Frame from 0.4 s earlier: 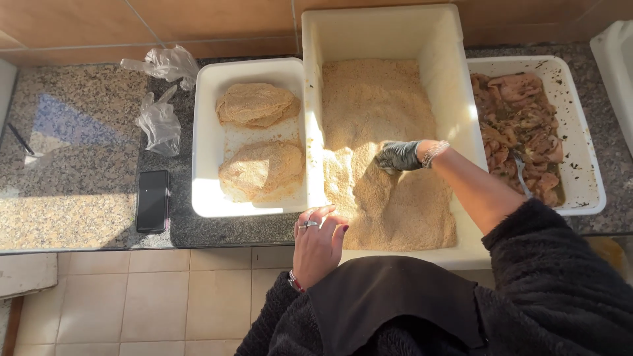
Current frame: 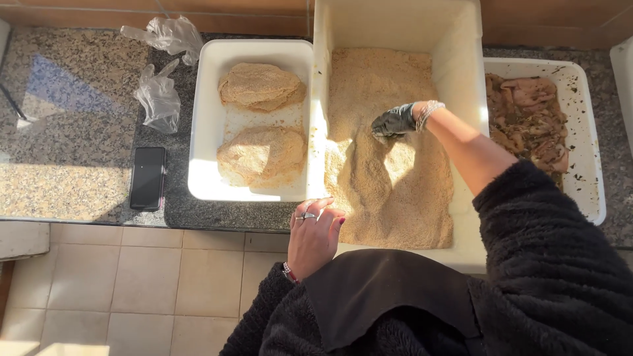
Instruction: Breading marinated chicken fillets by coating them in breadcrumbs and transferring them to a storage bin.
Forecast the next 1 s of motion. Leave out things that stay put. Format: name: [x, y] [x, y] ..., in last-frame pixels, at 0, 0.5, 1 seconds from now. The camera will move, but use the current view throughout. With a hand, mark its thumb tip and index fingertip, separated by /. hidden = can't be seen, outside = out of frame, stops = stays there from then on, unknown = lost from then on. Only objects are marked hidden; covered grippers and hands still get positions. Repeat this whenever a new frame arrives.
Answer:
right hand: [384, 130]/[381, 127] [361, 146]/[366, 145] [377, 201]/[377, 198]

